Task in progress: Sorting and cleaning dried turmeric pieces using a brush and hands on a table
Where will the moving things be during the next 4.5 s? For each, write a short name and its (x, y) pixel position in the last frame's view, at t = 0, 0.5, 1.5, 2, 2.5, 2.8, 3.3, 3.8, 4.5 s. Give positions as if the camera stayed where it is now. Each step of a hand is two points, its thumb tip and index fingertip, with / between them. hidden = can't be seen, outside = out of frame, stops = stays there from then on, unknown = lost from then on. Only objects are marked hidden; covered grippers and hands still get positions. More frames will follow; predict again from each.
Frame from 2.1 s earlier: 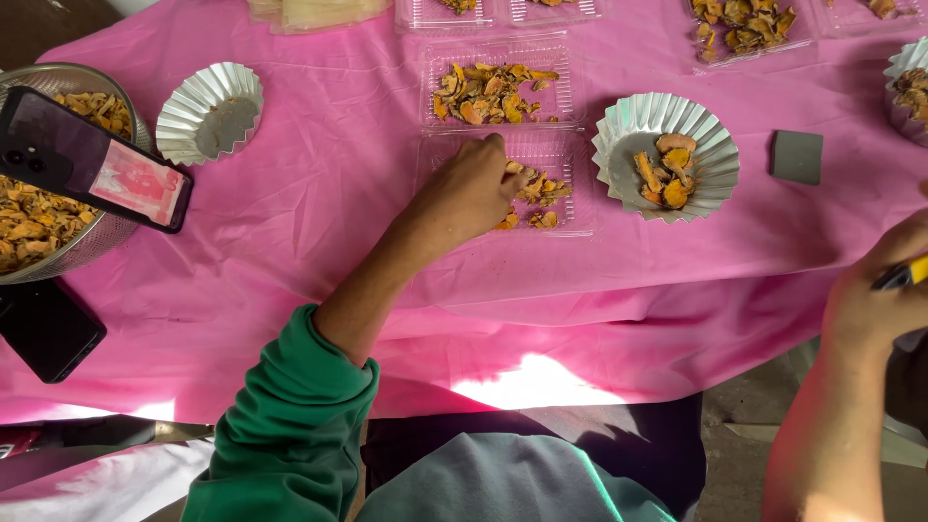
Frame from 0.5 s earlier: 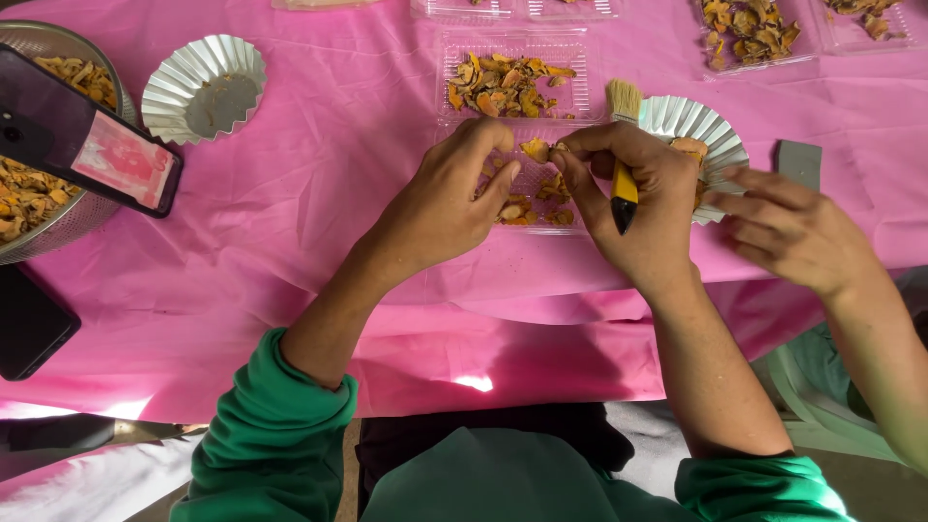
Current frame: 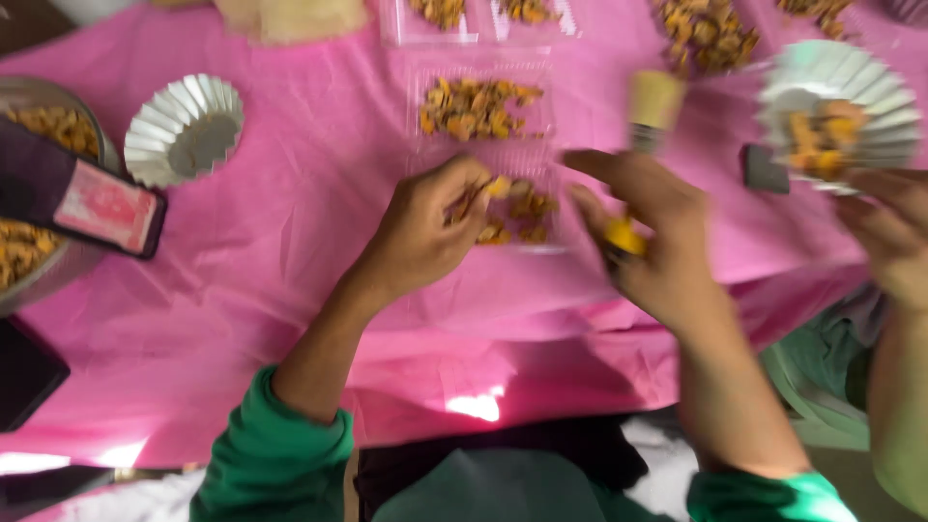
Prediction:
yellow-handled paintbrush: (637, 174) outside (601, 206) (538, 223) (585, 204) (552, 196) (272, 190) (303, 204) outside
fluted metal cup of turmeric: hidden hidden hidden hidden (194, 237) (194, 237) (176, 249) (241, 210) (898, 64)
lobed dried turmeric piece: (496, 188) (475, 183) (467, 187) (466, 170) (454, 181) (448, 187) (449, 276) (461, 293) (476, 245)
left hand: (486, 198)/(479, 211) (458, 200)/(456, 207) (455, 196)/(460, 206) (451, 186)/(461, 198) (448, 196)/(451, 202) (439, 203)/(440, 204) (439, 302)/(419, 310) (445, 314)/(435, 323) (463, 265)/(452, 283)
right hand: (592, 188)/(586, 163) outside (620, 220)/(568, 181) (552, 220)/(513, 214) (579, 204)/(542, 196) (528, 185)/(505, 185) (333, 226)/(297, 244) (344, 234)/(303, 248) (876, 135)/(870, 122)

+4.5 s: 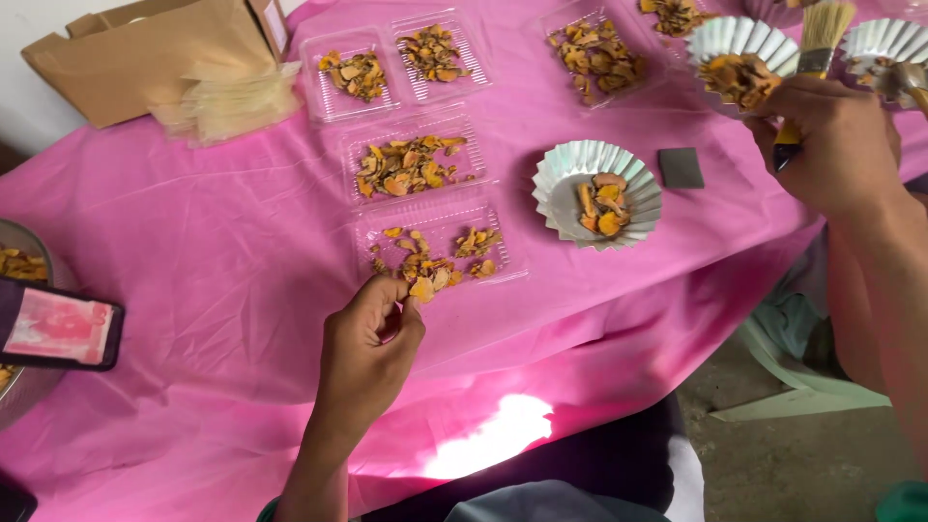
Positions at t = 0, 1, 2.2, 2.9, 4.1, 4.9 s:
yellow-handled paintbrush: (806, 84) (475, 239) (490, 262) (505, 281) (646, 185) (580, 502)
fluted metal cup of turmeric: (742, 65) (762, 85) hidden hidden hidden hidden
lobed dried turmeric piece: (423, 287) (437, 266) (389, 237) (396, 239) hidden hidden
left hand: (415, 308)/(408, 328) (435, 304)/(445, 285) (405, 261)/(407, 278) (392, 262)/(405, 279) (387, 262)/(377, 266) (428, 265)/(408, 273)
right hand: (758, 121)/(750, 111) (436, 259)/(438, 260) (503, 262)/(464, 251) (506, 294)/(487, 284) (626, 189)/(612, 163) (569, 404)/(565, 389)

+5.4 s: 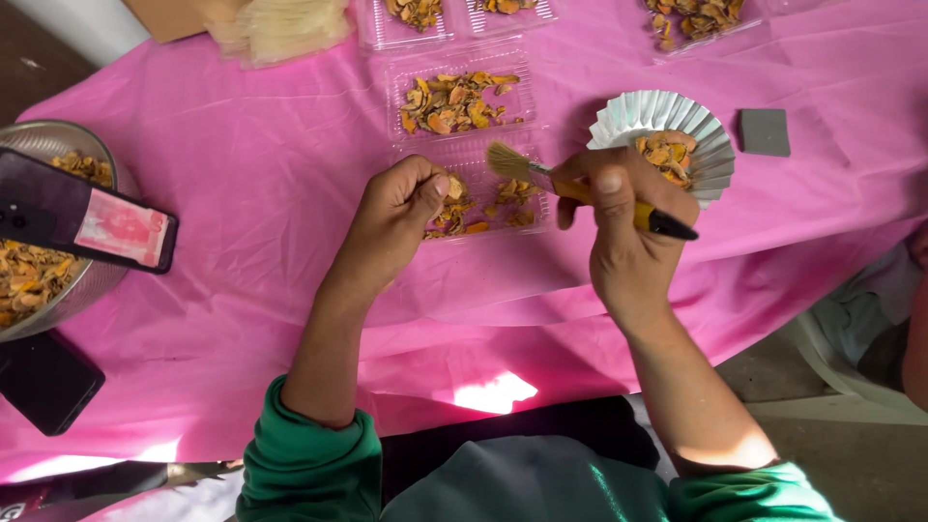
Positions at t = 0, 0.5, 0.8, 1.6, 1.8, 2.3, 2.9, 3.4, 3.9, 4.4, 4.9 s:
yellow-handled paintbrush: (587, 193) (535, 245) (534, 248) (488, 188) (483, 196) (544, 253) (561, 229) (527, 221) (722, 137) (685, 175) (507, 185)
dried turmeric slice: (452, 187) (449, 181) (449, 185) (455, 218) (454, 223) (442, 195) (448, 208) (482, 233) hidden hidden hidden
left hand: (445, 178)/(449, 198) (439, 178)/(449, 196) (438, 179)/(449, 198) (447, 200)/(458, 213) (448, 210)/(460, 210) (434, 197)/(442, 209) (440, 215)/(448, 224) (479, 238)/(489, 245) (423, 198)/(433, 206) (431, 209)/(448, 214) (477, 202)/(475, 218)
right hand: (604, 167)/(565, 190) (527, 227)/(522, 254) (536, 223)/(516, 250) (479, 213)/(473, 221) (472, 217)/(471, 232) (518, 238)/(508, 232) (543, 216)/(520, 208) (480, 232)/(485, 229) (687, 150)/(695, 154) (649, 179)/(653, 193) (468, 227)/(474, 190)

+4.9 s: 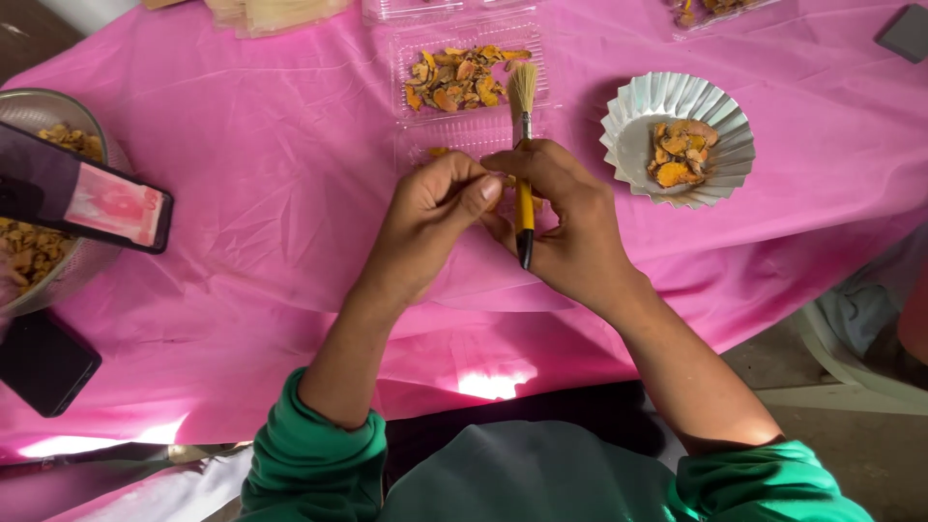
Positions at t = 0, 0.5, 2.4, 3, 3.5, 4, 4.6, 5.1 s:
yellow-handled paintbrush: (523, 164) (503, 151) hidden hidden (698, 215) (566, 220) (544, 173) (521, 179)
fluted metal cup of turmeric: hidden (214, 220) hidden (867, 57) stops
dried turmeric slice: (505, 180) (455, 251) (430, 303) (429, 270) (466, 172) (469, 164) (479, 179) (486, 186)
left hand: (492, 181)/(488, 199) (447, 250)/(453, 263) (421, 304)/(431, 311) (419, 273)/(428, 276) (452, 170)/(463, 185) (455, 159)/(469, 176) (464, 175)/(476, 189) (465, 201)/(479, 197)
right hand: (481, 208)/(488, 168) (457, 205)/(470, 173) unknown

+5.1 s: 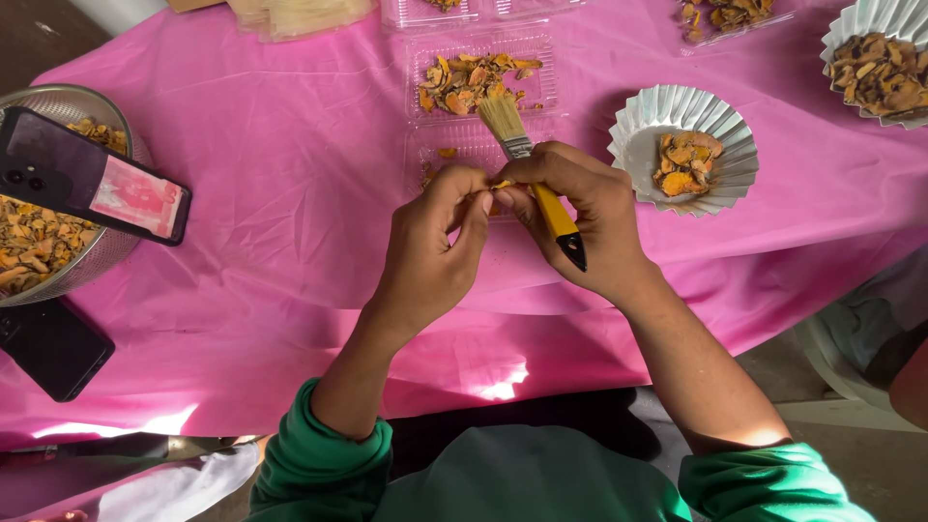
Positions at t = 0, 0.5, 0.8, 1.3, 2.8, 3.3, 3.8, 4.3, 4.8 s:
yellow-handled paintbrush: (534, 177) (577, 196) (589, 248) (564, 172) (562, 166) (597, 138) (576, 153) (560, 160) (558, 172)
dried turmeric slice: (499, 184) (474, 185) (469, 190) (497, 184) hidden hidden hidden hidden hidden
left hand: (478, 198)/(492, 195) (467, 194)/(469, 205) (458, 192)/(471, 204) (487, 187)/(503, 187) (427, 221)/(422, 201) (473, 209)/(472, 199) (528, 206)/(528, 212) (522, 210)/(499, 225) (516, 212)/(499, 229)
right hand: (493, 189)/(492, 187) (547, 180)/(552, 159) (552, 230)/(541, 236) (519, 185)/(515, 186) (570, 218)/(532, 213) (572, 192)/(550, 182) (573, 208)/(542, 180) (565, 206)/(527, 197) (540, 199)/(521, 190)

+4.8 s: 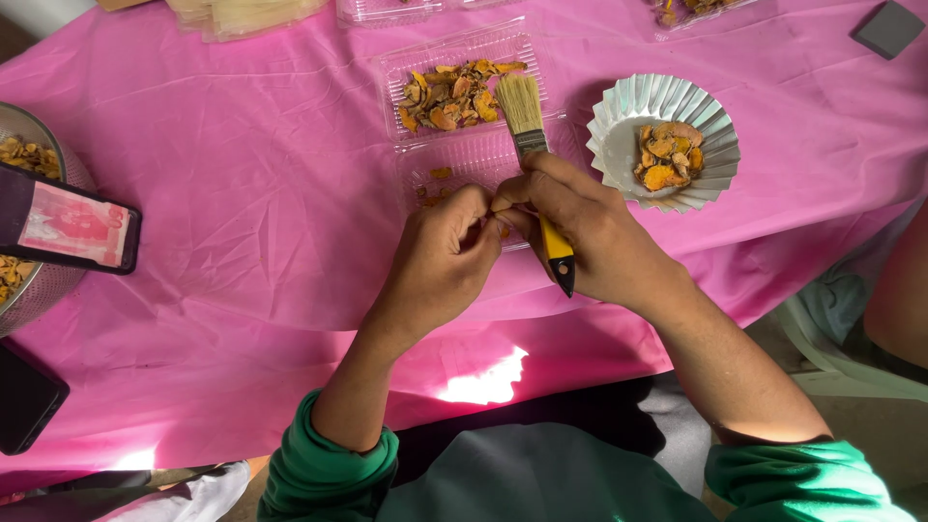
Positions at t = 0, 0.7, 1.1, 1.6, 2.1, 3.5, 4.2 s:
yellow-handled paintbrush: (538, 183) (596, 239) (591, 236) (561, 180) (553, 191) (586, 234) (661, 146)
dried turmeric slice: (493, 212) (474, 183) (475, 180) (500, 192) (497, 193) (468, 180) hidden
left hand: (496, 223)/(479, 244) (468, 188)/(464, 213) (469, 188)/(482, 201) (484, 205)/(495, 207) (481, 197)/(498, 201) (466, 194)/(480, 201) (452, 196)/(451, 190)
right hand: (521, 212)/(500, 204) (602, 218)/(571, 224) (597, 226)/(557, 223) (506, 197)/(505, 177) (518, 206)/(517, 211) (576, 237)/(557, 226) (599, 153)/(611, 158)

